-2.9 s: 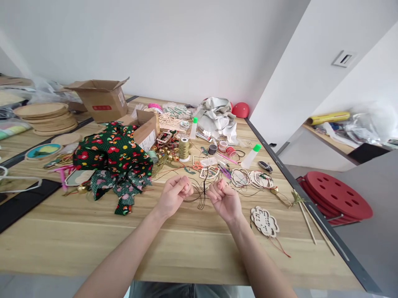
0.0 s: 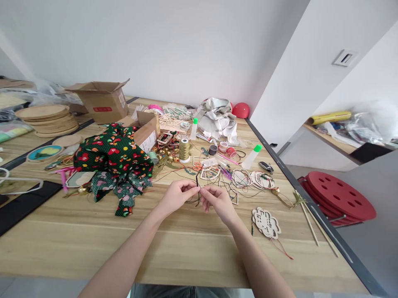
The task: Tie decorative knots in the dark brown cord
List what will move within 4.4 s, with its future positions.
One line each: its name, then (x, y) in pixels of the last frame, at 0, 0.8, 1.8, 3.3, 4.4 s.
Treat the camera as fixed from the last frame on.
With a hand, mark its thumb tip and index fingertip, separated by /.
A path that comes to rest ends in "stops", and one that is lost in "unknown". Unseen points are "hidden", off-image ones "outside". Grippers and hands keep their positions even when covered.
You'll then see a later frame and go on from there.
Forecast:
dark brown knotted cord: (198, 188) (197, 182) (193, 180) (202, 186) (203, 186)
left hand: (201, 188)/(199, 194) (201, 184)/(198, 192) (196, 182)/(194, 185) (199, 187)/(202, 186) (198, 192)/(204, 192)
right hand: (202, 190)/(200, 194) (190, 199)/(193, 211) (207, 188)/(206, 179) (203, 192)/(199, 189) (203, 189)/(199, 189)

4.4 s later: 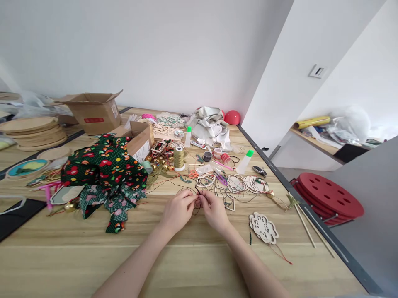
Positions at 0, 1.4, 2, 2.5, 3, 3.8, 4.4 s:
dark brown knotted cord: (198, 194) (205, 189) (189, 196) (187, 193) (187, 191) (196, 193) (196, 193)
left hand: (194, 201)/(200, 200) (184, 189)/(187, 180) (196, 194)/(194, 203) (194, 191)/(194, 199) (193, 189)/(190, 199) (194, 194)/(196, 193) (200, 197)/(198, 209)
right hand: (199, 197)/(195, 198) (205, 190)/(203, 191) (193, 205)/(191, 192) (194, 207)/(202, 182) (206, 196)/(209, 187) (195, 198)/(194, 202) (196, 198)/(193, 197)

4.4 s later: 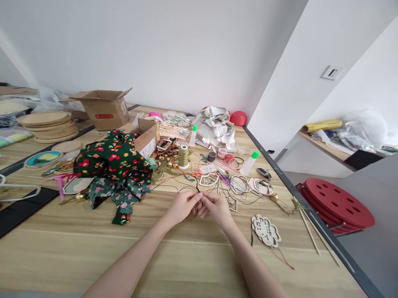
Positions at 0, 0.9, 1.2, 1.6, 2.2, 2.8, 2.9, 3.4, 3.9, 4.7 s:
dark brown knotted cord: (199, 191) (196, 192) (196, 191) (198, 192) (197, 191) (206, 199) (205, 200) (205, 194) (201, 202) (198, 206)
left hand: (203, 195)/(201, 207) (201, 192)/(199, 198) (200, 190)/(200, 196) (200, 190)/(200, 195) (199, 189)/(200, 192) (196, 186)/(195, 197) (190, 182)/(193, 192) (187, 180)/(181, 194) (203, 196)/(199, 206) (201, 195)/(200, 206)
right hand: (200, 196)/(196, 195) (202, 200)/(198, 197) (200, 199)/(197, 198) (202, 198)/(196, 196) (202, 202)/(196, 198) (227, 183)/(226, 192) (225, 183)/(224, 192) (220, 188)/(223, 197) (219, 187)/(218, 197) (209, 190)/(207, 202)

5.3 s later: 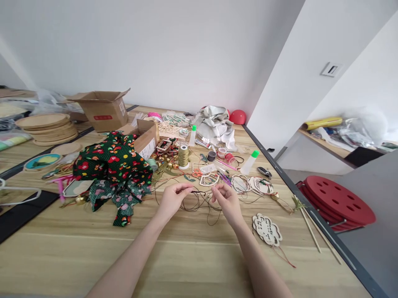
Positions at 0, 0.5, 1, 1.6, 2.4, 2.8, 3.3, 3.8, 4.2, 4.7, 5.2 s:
dark brown knotted cord: (198, 193) (205, 200) (210, 201) (205, 194) (201, 193) (200, 191) (199, 190) (204, 194) (207, 195) (209, 193) (212, 191)
left hand: (193, 189)/(194, 187) (205, 198)/(206, 194) (209, 203)/(209, 206) (204, 196)/(206, 200) (201, 192)/(202, 199) (201, 192)/(202, 198) (200, 192)/(200, 196) (199, 197)/(201, 199) (201, 199)/(206, 200) (206, 199)/(205, 207) (212, 209)/(209, 220)
right hand: (213, 188)/(212, 193) (210, 190)/(208, 197) (213, 187)/(209, 192) (206, 192)/(204, 193) (202, 196)/(201, 196) (201, 197)/(201, 196) (203, 197)/(201, 201) (202, 199)/(200, 196) (204, 199)/(204, 201) (206, 194)/(208, 197) (210, 191)/(212, 195)

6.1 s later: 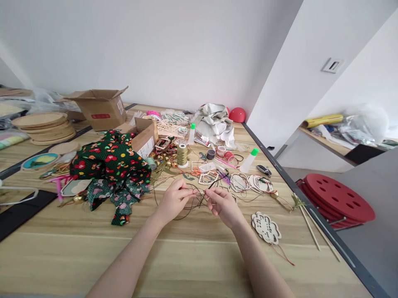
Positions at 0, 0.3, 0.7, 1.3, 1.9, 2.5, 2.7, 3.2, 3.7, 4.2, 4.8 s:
right hand: (208, 192)/(207, 195) (210, 190)/(209, 194) (205, 192)/(211, 192) (203, 196)/(211, 196) (208, 193)/(213, 192) (211, 199)/(209, 191) (210, 198)/(209, 192) (210, 190)/(216, 194) (211, 190)/(209, 196) (209, 193)/(203, 191) (202, 196)/(199, 201)

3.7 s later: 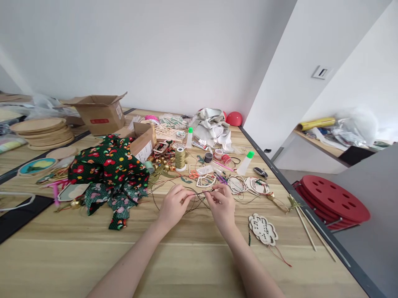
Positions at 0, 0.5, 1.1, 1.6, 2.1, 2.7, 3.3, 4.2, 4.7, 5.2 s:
dark brown knotted cord: (204, 194) (201, 194) (199, 196) (202, 199) (186, 191) (177, 187) (175, 186) (203, 188) (203, 187) (199, 199)
left hand: (192, 195)/(194, 197) (192, 197)/(197, 195) (193, 197)/(198, 196) (197, 199)/(200, 201) (184, 185)/(188, 188) (155, 173)/(159, 173) unknown
right hand: (207, 192)/(206, 198) (205, 195)/(200, 193) (199, 198)/(196, 203) (193, 212)/(192, 219) (198, 206)/(193, 206) (260, 182)/(260, 182) (249, 188)/(249, 182) (202, 192)/(198, 196) (203, 191)/(197, 195) (209, 189)/(208, 186)

